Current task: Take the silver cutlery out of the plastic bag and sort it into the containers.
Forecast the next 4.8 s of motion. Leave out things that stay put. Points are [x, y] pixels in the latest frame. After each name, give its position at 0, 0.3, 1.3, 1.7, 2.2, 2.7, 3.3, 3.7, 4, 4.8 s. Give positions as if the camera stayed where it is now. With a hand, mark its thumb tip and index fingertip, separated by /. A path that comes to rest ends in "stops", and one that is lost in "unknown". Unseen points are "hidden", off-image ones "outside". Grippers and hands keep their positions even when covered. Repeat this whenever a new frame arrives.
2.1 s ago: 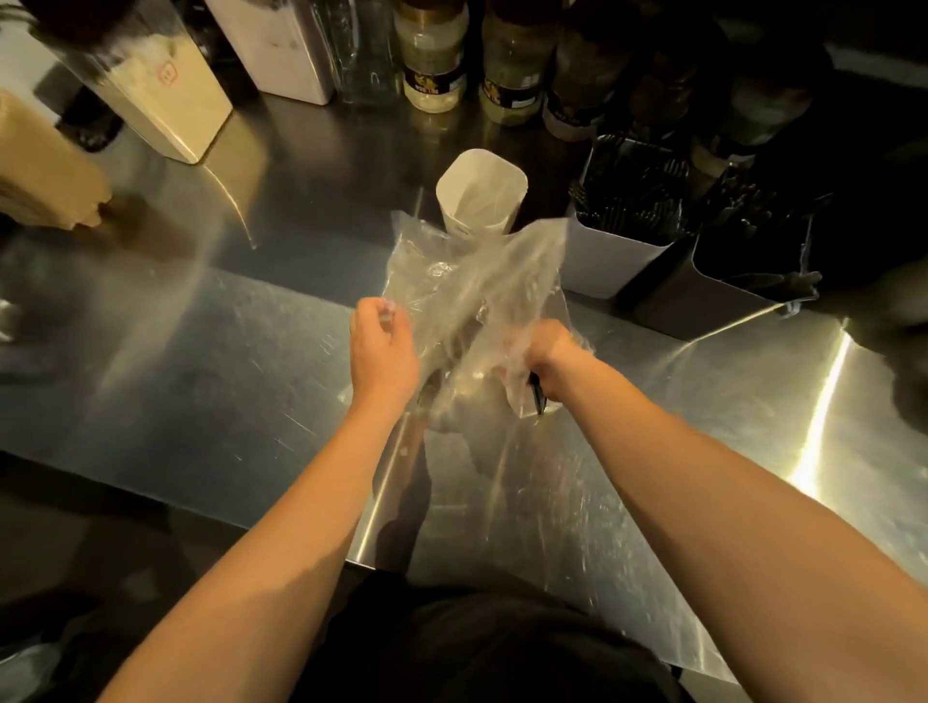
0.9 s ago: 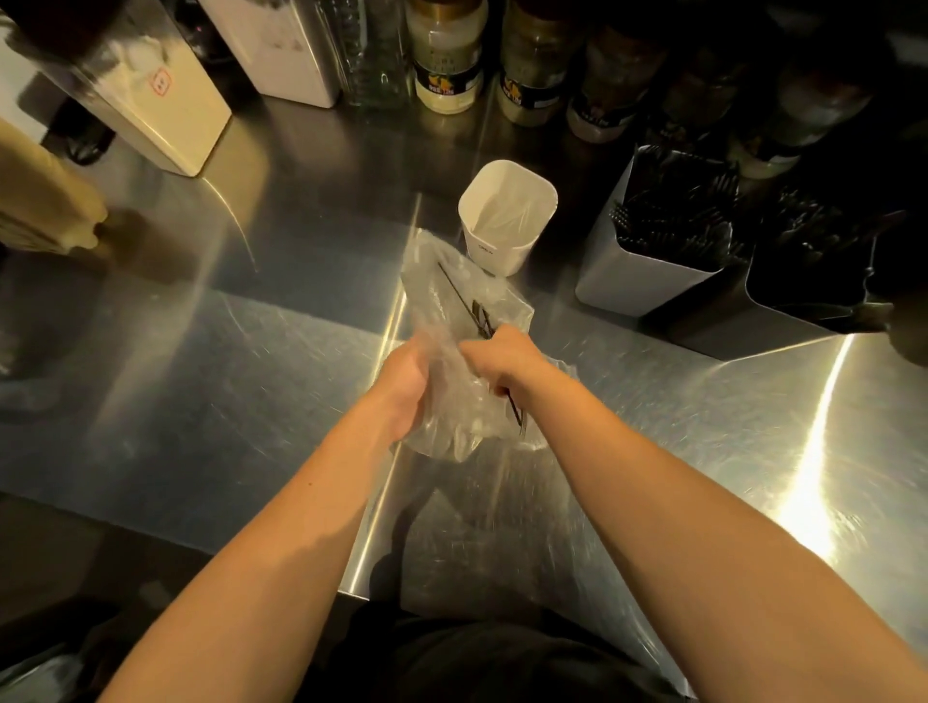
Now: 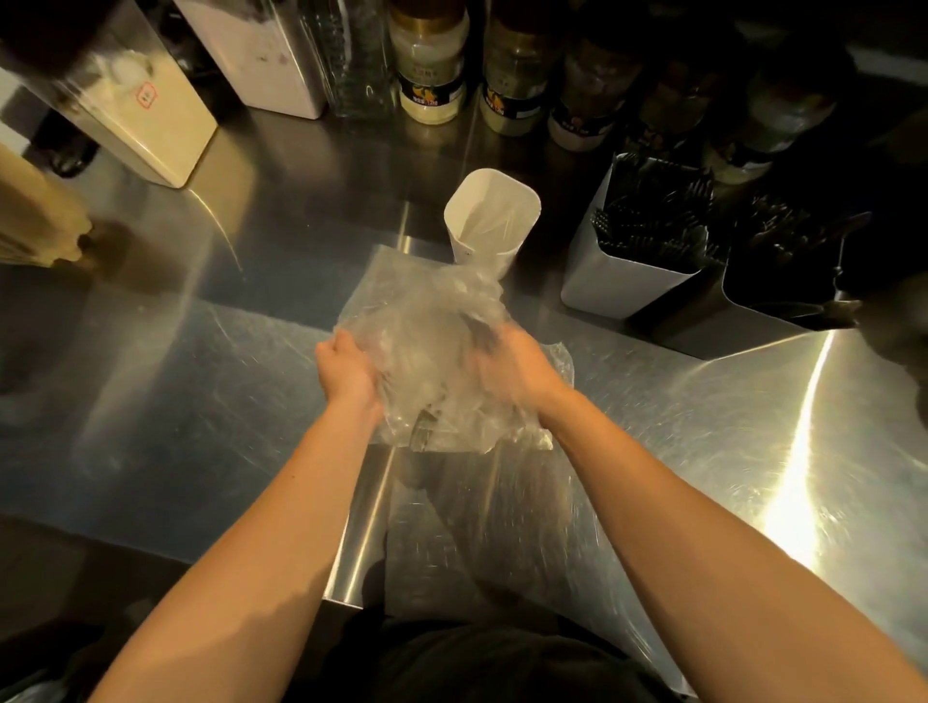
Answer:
clear plastic bag: [435, 355] [417, 354] [437, 363] [500, 384] stops
bunch of silver knives and forks: [478, 336] [471, 353] [601, 311] [661, 288] [585, 225] [535, 198] [593, 268] [629, 264] [650, 263] [802, 324]
transparent spoon: hidden hidden [548, 264] [644, 228] [528, 160] [430, 120] [381, 71] hidden hidden hidden
left hand: [346, 340]/[358, 340] [304, 334]/[309, 341] [372, 271]/[397, 258] [550, 157]/[545, 190] [525, 149]/[556, 181] [426, 115]/[456, 127] [386, 63]/[416, 81] [508, 177]/[497, 183] [538, 128]/[535, 151] [669, 139]/[677, 130]
right hand: [459, 346]/[470, 334] [467, 363]/[465, 357] [533, 305]/[528, 328] [590, 254]/[619, 294] [522, 208]/[527, 213] [470, 180]/[491, 198] [543, 275]/[553, 277] [576, 253]/[592, 259] [597, 239]/[598, 248] [778, 276]/[726, 290]

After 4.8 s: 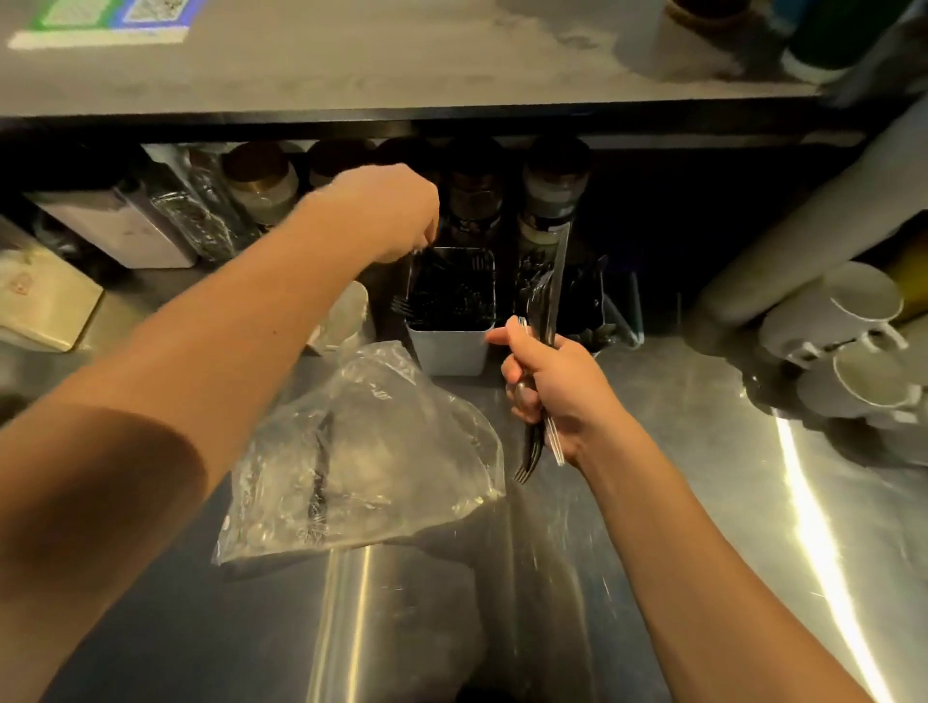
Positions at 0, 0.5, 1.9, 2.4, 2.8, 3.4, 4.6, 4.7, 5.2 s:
bunch of silver knives and forks: [544, 355] [577, 339] [536, 294] [532, 318] [470, 331] [381, 301] [405, 298] [410, 297] [439, 331]
transparent spoon: [522, 362] [552, 331] [510, 299] [500, 315] [319, 272] hidden hidden hidden hidden
left hand: [410, 241]/[423, 231] [451, 170]/[487, 144] [453, 210]/[459, 202] [482, 266]/[503, 283] [318, 250]/[321, 247] [351, 333]/[338, 290] [358, 314]/[370, 339] [364, 331]/[372, 345] [404, 247]/[414, 243]
right hand: [509, 324]/[486, 341] [539, 322]/[507, 310] [494, 284]/[477, 281] [488, 287]/[479, 315] [441, 346]/[412, 331] [348, 301]/[337, 288] [390, 276]/[368, 261] [393, 278]/[374, 267] [400, 330]/[370, 336]

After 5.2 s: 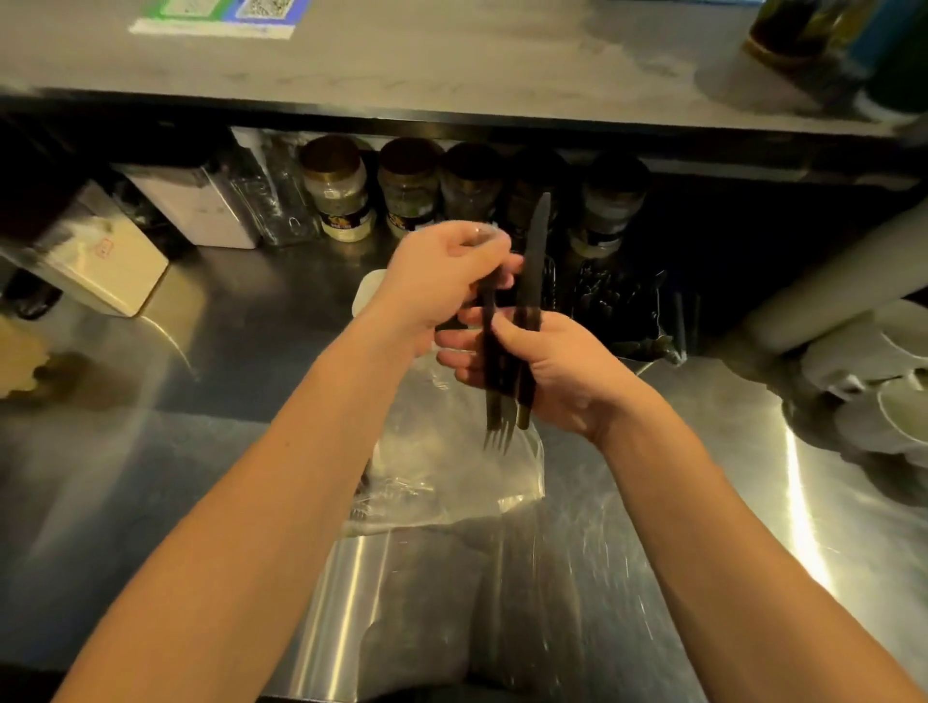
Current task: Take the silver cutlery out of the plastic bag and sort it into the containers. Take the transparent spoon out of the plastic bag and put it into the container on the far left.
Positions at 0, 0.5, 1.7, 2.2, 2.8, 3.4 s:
clear plastic bag: [442, 452] [442, 452] [442, 452] [442, 452] [377, 447] [420, 445]
bunch of silver knives and forks: [522, 322] [584, 339] hidden hidden hidden hidden
left hand: [501, 241]/[508, 238] [543, 342]/[549, 332] [528, 272]/[542, 215] [507, 358]/[492, 338] [506, 468]/[500, 402] [281, 416]/[289, 416]
right hand: [487, 317]/[455, 321] [581, 294]/[536, 284] [577, 268]/[565, 249] [507, 410]/[483, 401] unknown

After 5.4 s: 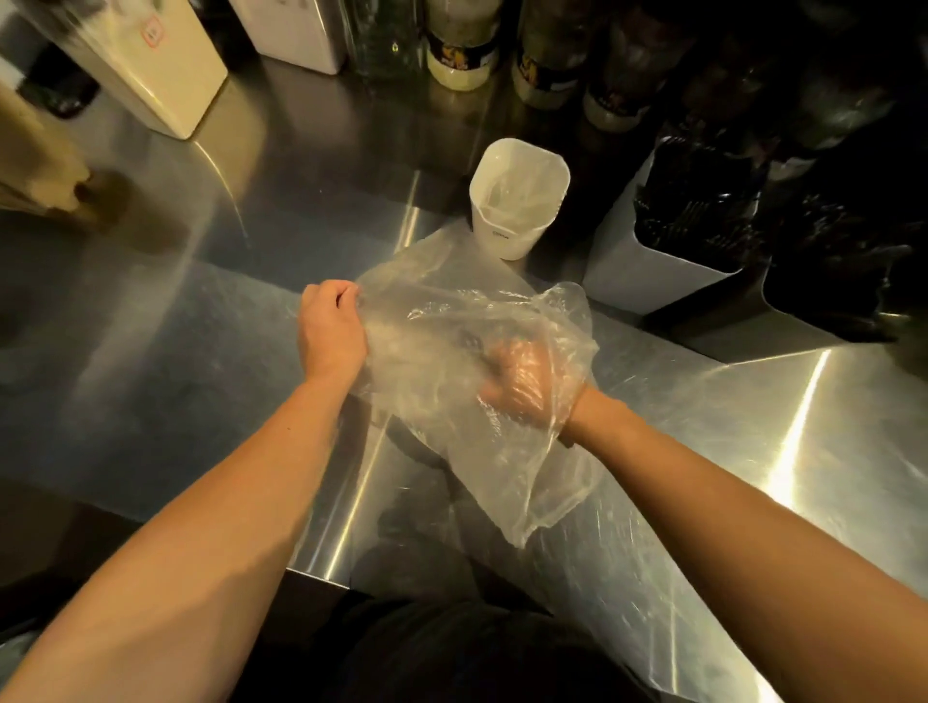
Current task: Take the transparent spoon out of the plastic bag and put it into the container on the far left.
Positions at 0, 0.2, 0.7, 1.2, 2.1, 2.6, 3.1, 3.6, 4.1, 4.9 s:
clear plastic bag: [471, 362] [472, 371] [516, 395] [505, 397] stops
silver fork: [515, 388] [583, 423] [703, 453] [819, 466] [816, 153] hidden hidden hidden hidden hidden
bunch of transparent spoons: hidden [557, 368] [666, 395] [780, 410] [774, 395] [773, 362] [648, 266] [587, 73] [535, 102] hidden
left hand: [345, 293]/[357, 296] [338, 281]/[324, 269] [536, 370]/[575, 304] [694, 288]/[685, 276] outside [698, 146]/[722, 114] [539, 110]/[555, 103] [475, 49]/[508, 65] [502, 64]/[550, 70] [523, 87]/[548, 92]
right hand: [496, 395]/[497, 396] [527, 394]/[533, 402] [637, 423]/[650, 433] [735, 419]/[776, 450] [716, 406]/[754, 432] [716, 373]/[760, 398] [601, 293]/[628, 306] [548, 92]/[549, 101] [492, 110]/[506, 88] [538, 91]/[530, 91]

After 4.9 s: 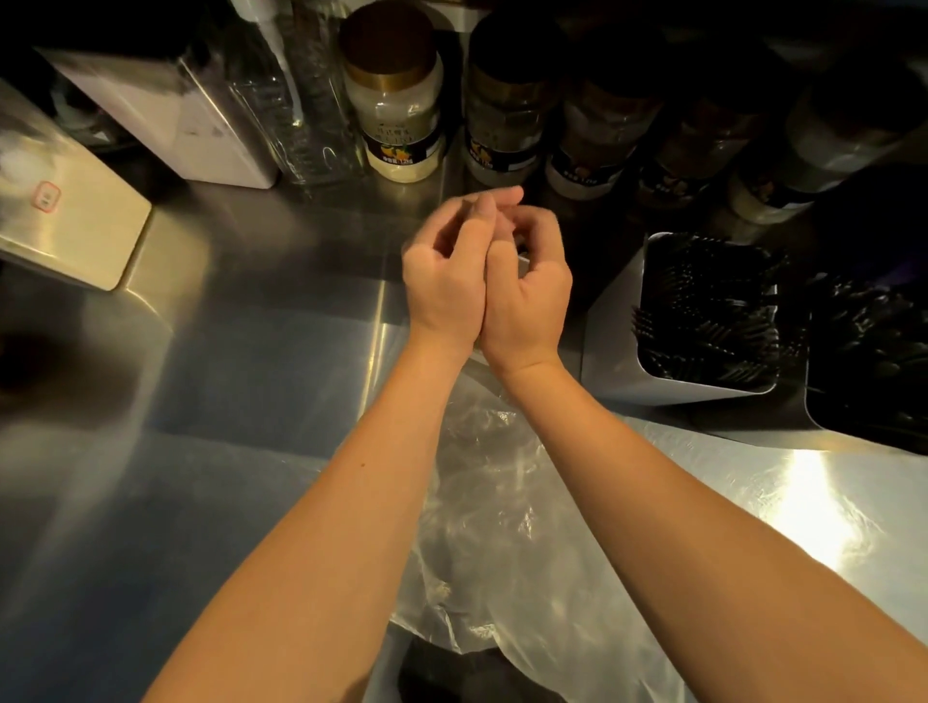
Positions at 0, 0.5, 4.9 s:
clear plastic bag: [508, 544] [508, 544] [384, 442]
left hand: [477, 212]/[508, 212] [473, 236]/[478, 205] [244, 433]/[267, 429]
right hand: [496, 220]/[487, 219] [496, 253]/[494, 222] [423, 558]/[393, 515]

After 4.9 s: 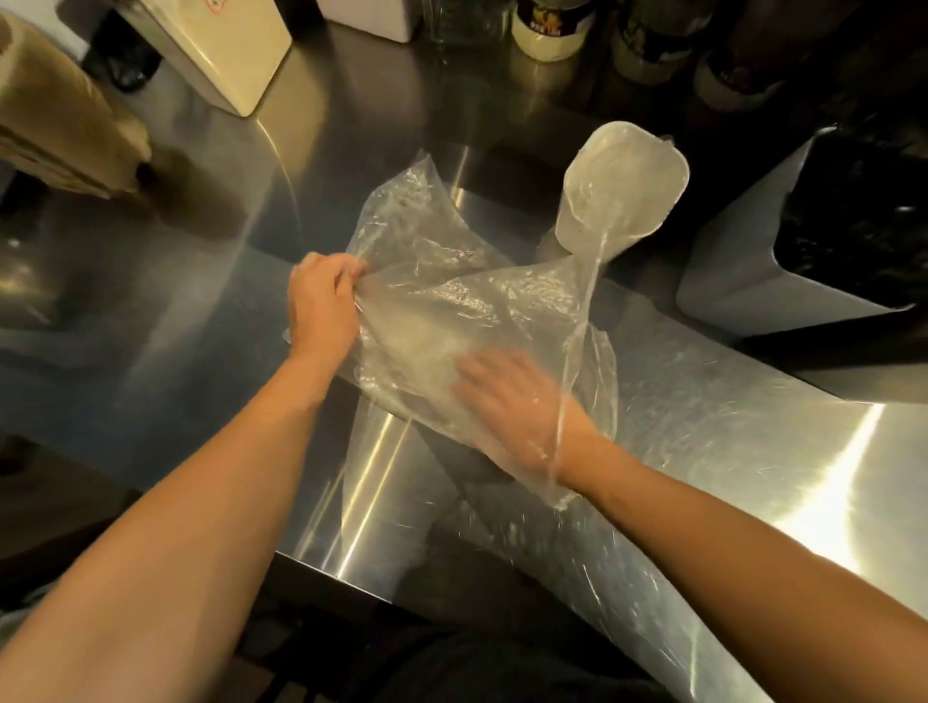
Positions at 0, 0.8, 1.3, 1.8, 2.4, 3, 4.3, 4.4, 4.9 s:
clear plastic bag: [457, 326] [456, 320] [503, 338] [453, 325] [489, 319] [489, 326] [493, 345] stops
bunch of transparent spoons: hidden hidden hidden hidden hidden [589, 498] [791, 503] [799, 500] [819, 448]
left hand: [348, 270]/[366, 275] [318, 263]/[284, 237] [382, 301]/[379, 295] [337, 290]/[338, 285] [472, 371]/[467, 330] [469, 364]/[459, 321] [612, 535]/[596, 522] [624, 532]/[613, 533] [718, 435]/[829, 459]
right hand: [483, 423]/[463, 380] [421, 375]/[402, 352] [411, 302]/[416, 292] [452, 448]/[461, 415] [510, 464]/[521, 411] [555, 480]/[555, 437] [775, 518]/[818, 528] [783, 518]/[819, 525] [787, 478]/[836, 487]

